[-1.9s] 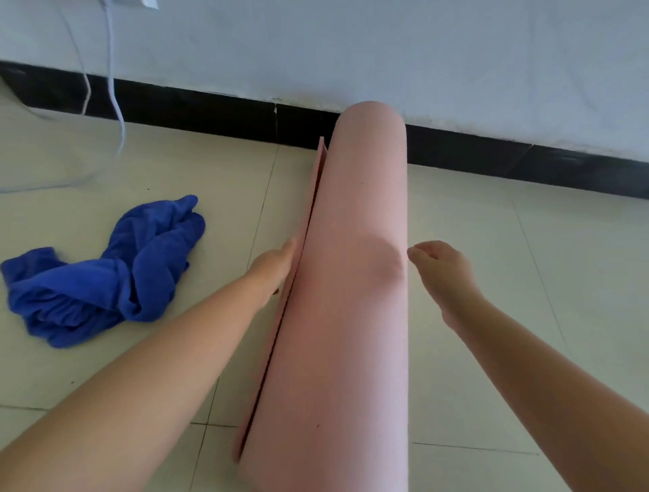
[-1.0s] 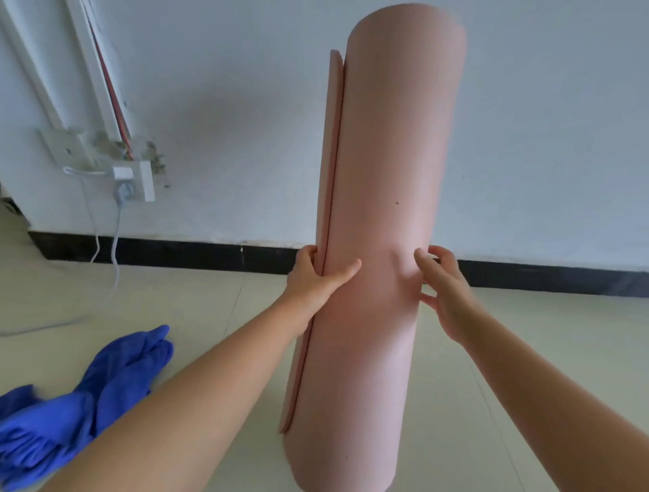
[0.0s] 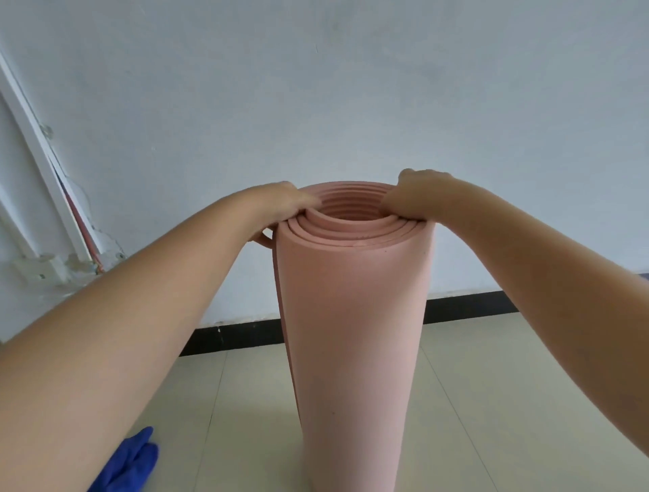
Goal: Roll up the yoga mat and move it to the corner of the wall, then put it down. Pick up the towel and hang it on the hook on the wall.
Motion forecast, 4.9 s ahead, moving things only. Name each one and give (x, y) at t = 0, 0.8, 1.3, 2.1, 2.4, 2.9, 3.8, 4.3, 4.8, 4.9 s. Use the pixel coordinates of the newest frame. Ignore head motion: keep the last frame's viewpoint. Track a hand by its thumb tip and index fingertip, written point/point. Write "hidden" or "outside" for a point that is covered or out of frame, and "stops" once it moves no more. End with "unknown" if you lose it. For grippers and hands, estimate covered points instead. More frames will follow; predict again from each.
pink yoga mat: (353, 335) hidden hidden hidden outside outside outside outside hidden hidden
left hand: (317, 211)/(317, 220) outside unknown
right hand: (391, 202)/(396, 197) outside unknown

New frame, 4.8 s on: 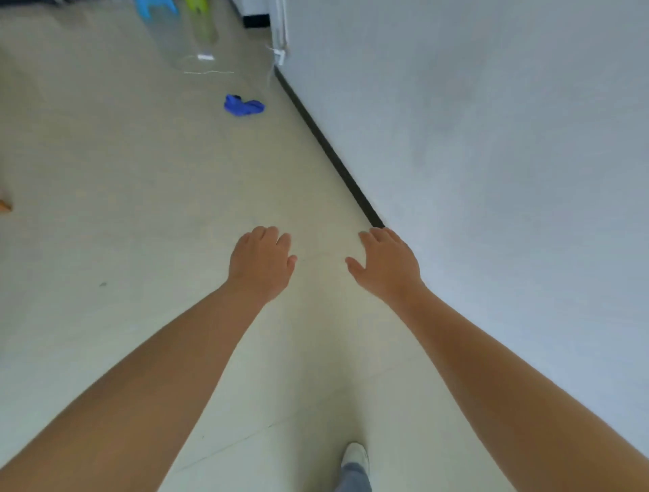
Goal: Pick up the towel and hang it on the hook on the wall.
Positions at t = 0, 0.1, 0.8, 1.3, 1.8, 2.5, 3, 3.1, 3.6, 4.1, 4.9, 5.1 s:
blue towel: (243, 107) (243, 107) (243, 107) (243, 107) (243, 107) (243, 107) (241, 105) (240, 97) (241, 27) outside outside outside
left hand: (296, 247)/(287, 228) (237, 218)/(230, 205) (114, 14)/(109, 10) outside outside (218, 78)/(220, 78) (232, 102)/(234, 103) (232, 94)/(234, 96) (241, 19)/(239, 10) outside outside outside
right hand: (347, 255)/(359, 235) (290, 221)/(303, 203) (150, 12)/(162, 7) outside outside (230, 84)/(234, 87) (242, 109)/(243, 112) (240, 98)/(241, 103) (251, 28)/(250, 24) outside outside outside

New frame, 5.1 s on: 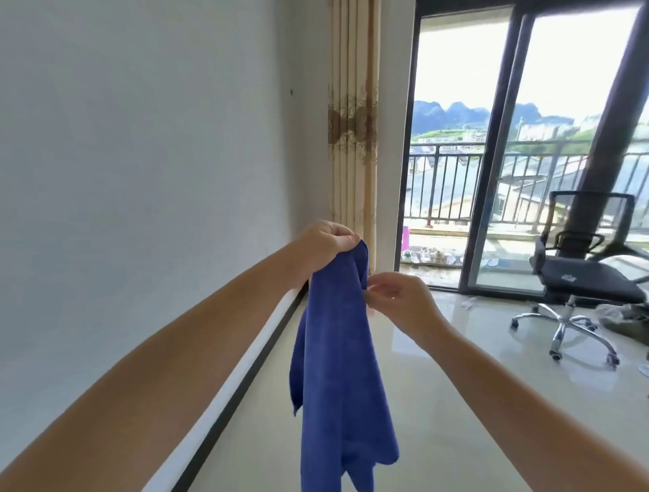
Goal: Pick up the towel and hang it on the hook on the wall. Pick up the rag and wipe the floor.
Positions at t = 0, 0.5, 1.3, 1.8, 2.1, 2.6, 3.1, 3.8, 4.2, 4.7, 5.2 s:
blue towel: (340, 365) (348, 224) (324, 155) (312, 140) (302, 125) (295, 125) (305, 130) hidden hidden hidden hidden
left hand: (356, 238)/(360, 253) (349, 172)/(349, 171) (320, 131)/(314, 134) (300, 111)/(301, 110) (295, 97)/(295, 99) (290, 99)/(289, 99) (289, 127)/(285, 124) (341, 202)/(336, 197) (402, 262)/(410, 259) outside unknown
right hand: (359, 296)/(353, 292) (373, 186)/(374, 182) (329, 126)/(327, 125) (315, 112)/(312, 110) (307, 105)/(304, 103) (297, 106)/(294, 107) (295, 128)/(291, 125) (329, 197)/(315, 191) (370, 258)/(353, 259) outside unknown

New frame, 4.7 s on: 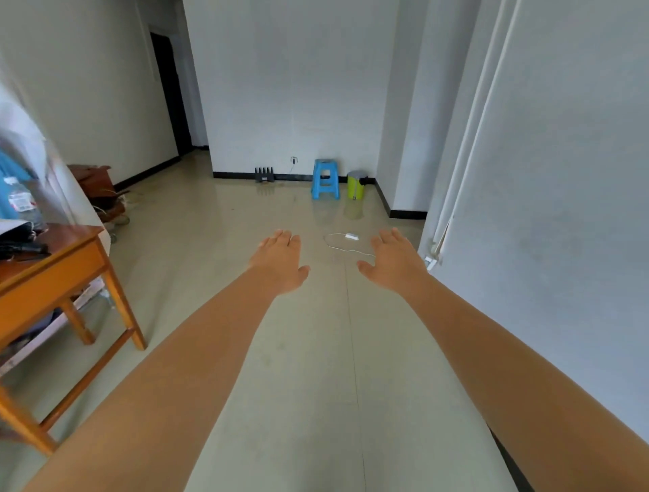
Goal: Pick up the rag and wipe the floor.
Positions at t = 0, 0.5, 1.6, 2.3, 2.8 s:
left hand: (306, 261)/(295, 227) (314, 197)/(308, 186) (303, 172)/(301, 171) (306, 150)/(305, 149) (316, 143)/(315, 142)
right hand: (358, 261)/(372, 236) (335, 200)/(345, 197) (318, 175)/(322, 175) (317, 153)/(320, 153) (326, 146)/(328, 146)

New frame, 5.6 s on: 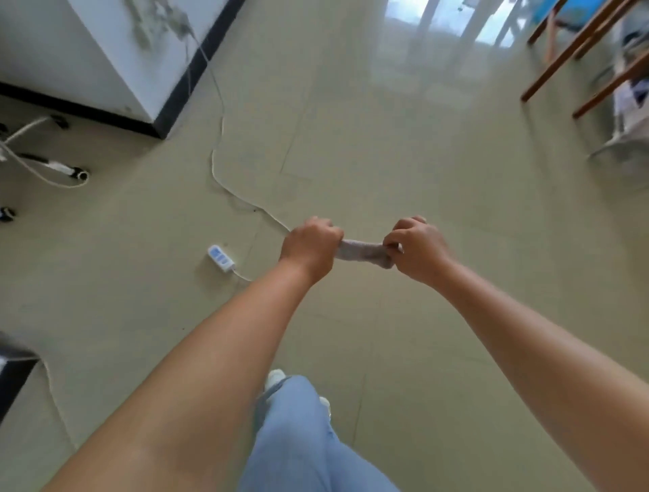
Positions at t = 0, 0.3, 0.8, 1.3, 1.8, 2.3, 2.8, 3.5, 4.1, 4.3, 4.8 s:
small gray rag: (362, 253) (436, 114) outside outside outside outside (289, 46) (263, 58) (285, 26) (277, 40) (302, 15)
left hand: (325, 238)/(332, 237) (411, 91)/(414, 95) outside outside outside outside (292, 58)/(282, 57) (287, 77)/(279, 86) (281, 57)/(271, 61) (279, 60)/(271, 67) (268, 51)/(259, 60)
right hand: (388, 241)/(381, 242) (458, 108)/(455, 118) (455, 21)/outside outside outside outside (293, 42)/(286, 47) (264, 62)/(256, 63) (282, 29)/(279, 24) (276, 45)/(268, 42) (296, 18)/(296, 13)

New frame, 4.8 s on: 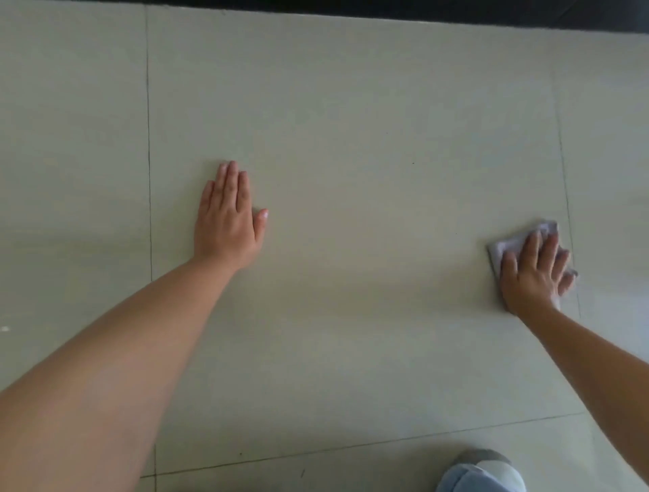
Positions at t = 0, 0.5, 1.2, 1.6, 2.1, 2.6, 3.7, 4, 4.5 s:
small gray rag: (530, 264) (384, 251) (480, 176) (308, 128) (245, 123) (343, 195) (433, 242) (447, 330) (407, 109)
left hand: (264, 210)/(237, 182) (261, 213)/(237, 190) (260, 211)/(235, 182) (260, 208)/(238, 176) (202, 198)/(181, 180) (165, 273)/(150, 253) (309, 237)/(294, 214) (313, 190)/(290, 164) (307, 192)/(287, 172)
right hand: (503, 248)/(534, 230) (354, 258)/(358, 240) (447, 169)/(471, 150) (279, 140)/(283, 123) (215, 135)/(211, 106) (310, 212)/(316, 188) (406, 236)/(426, 208) (424, 340)/(413, 312) (383, 110)/(394, 82)

